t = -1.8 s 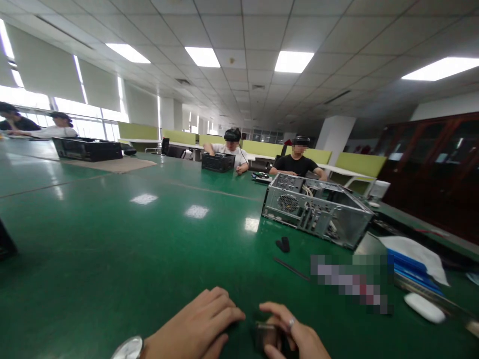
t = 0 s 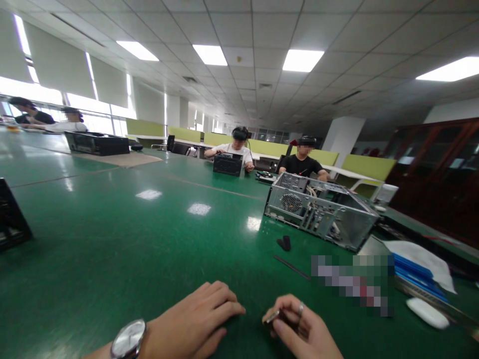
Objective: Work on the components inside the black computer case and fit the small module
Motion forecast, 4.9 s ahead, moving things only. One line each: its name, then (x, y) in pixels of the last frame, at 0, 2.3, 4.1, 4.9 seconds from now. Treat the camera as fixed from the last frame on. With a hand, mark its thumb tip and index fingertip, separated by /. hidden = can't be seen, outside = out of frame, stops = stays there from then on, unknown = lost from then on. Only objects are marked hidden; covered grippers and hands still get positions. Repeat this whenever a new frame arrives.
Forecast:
small square processor module: (271, 316) hidden hidden (244, 286)
black computer case with blue fan: (228, 165) (161, 304) (96, 270) (83, 219)
left hand: (217, 332)/(248, 318) (172, 315)/(218, 283) (60, 331)/(103, 277) (261, 301)/(260, 292)

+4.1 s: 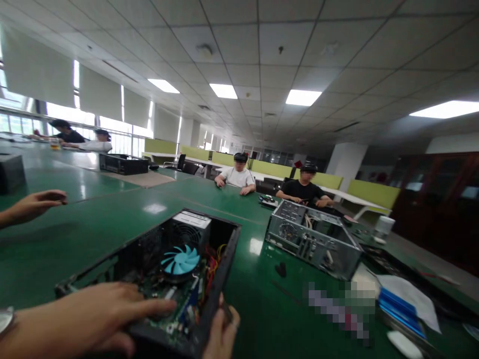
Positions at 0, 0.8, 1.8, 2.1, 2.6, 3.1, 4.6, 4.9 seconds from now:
small square processor module: hidden (248, 307) (255, 314) (254, 311) (252, 308) (252, 308) (252, 312) (251, 313)
black computer case with blue fan: (168, 279) (162, 249) stops
thin black strip: (288, 294) (288, 294) (281, 305) (279, 308) (264, 313) (261, 312) (258, 314) (258, 315)
left hand: (143, 316)/(160, 286) (260, 320)/(259, 313) (253, 320)/(254, 321) (252, 318)/(253, 321) (252, 315)/(250, 319) (251, 312)/(248, 317) (252, 315)/(247, 322) (249, 316)/(247, 324)

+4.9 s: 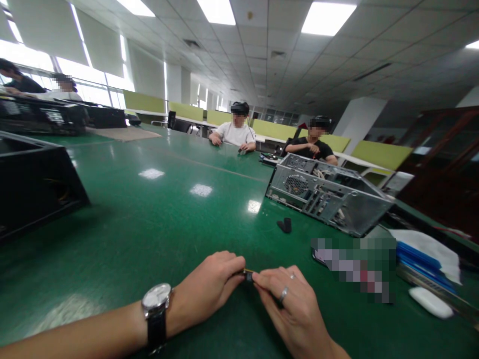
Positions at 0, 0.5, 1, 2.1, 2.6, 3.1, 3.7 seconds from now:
small square processor module: (244, 271) (242, 272) hidden (268, 307) (211, 238) (224, 257) (223, 253)
thin black strip: (253, 278) (252, 275) (296, 250) hidden (295, 248) (287, 247) hidden
left hand: (241, 275)/(237, 284) (243, 275)/(236, 285) (266, 212)/(264, 204) (264, 307)/(270, 315) (218, 241)/(211, 253) (219, 262)/(221, 268) (218, 255)/(217, 260)
right hand: (259, 283)/(252, 281) (258, 282)/(251, 280) (296, 242)/(289, 238) (293, 249)/(287, 249) (297, 246)/(295, 248) (285, 249)/(276, 242) (282, 195)/(284, 189)

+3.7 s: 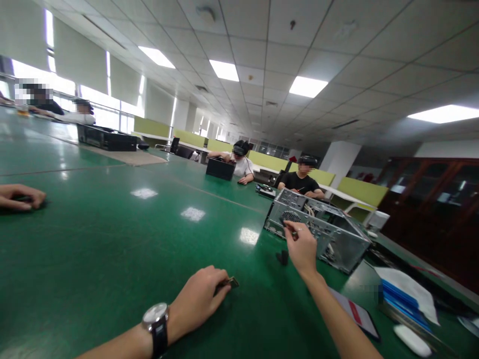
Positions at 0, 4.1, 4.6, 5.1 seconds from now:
small square processor module: (231, 282) (214, 266) hidden hidden
black computer case with red board: (220, 169) (89, 323) (64, 295) (80, 155)
left hand: (227, 284)/(225, 289) (90, 321)/(188, 252) (0, 289)/(75, 242) (114, 194)/(131, 181)
right hand: (279, 229)/(281, 224) (227, 253)/(229, 256) unknown

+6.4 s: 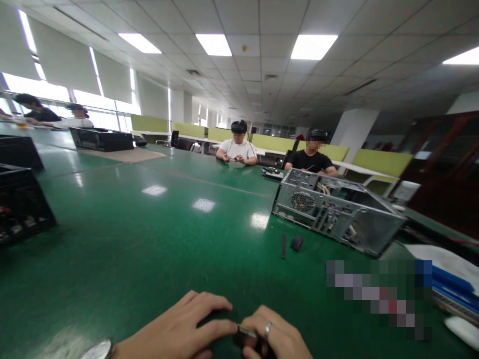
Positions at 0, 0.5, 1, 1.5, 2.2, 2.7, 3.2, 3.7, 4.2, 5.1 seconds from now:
small square processor module: (246, 335) (243, 341) (245, 342) (244, 342) outside outside outside (251, 345) (263, 313) (258, 320)
left hand: (200, 352)/(241, 332) outside/(236, 326) outside/(240, 333) outside/(241, 333) outside/(236, 346) outside/(233, 351) outside/(240, 343) outside/(240, 331) outside/(235, 321) (200, 355)/(231, 326)
right hand: (251, 349)/(240, 344) (249, 354)/(242, 348) (248, 354)/(245, 352) (249, 350)/(245, 351) outside outside outside (251, 341)/(241, 344) (259, 315)/(253, 318) (269, 314)/(269, 322)

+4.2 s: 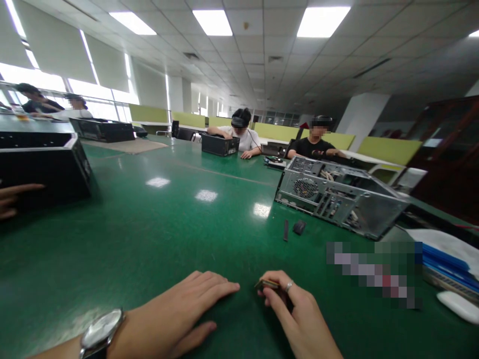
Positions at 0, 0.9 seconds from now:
right hand: (264, 287)/(259, 290) (274, 284)/(274, 293)

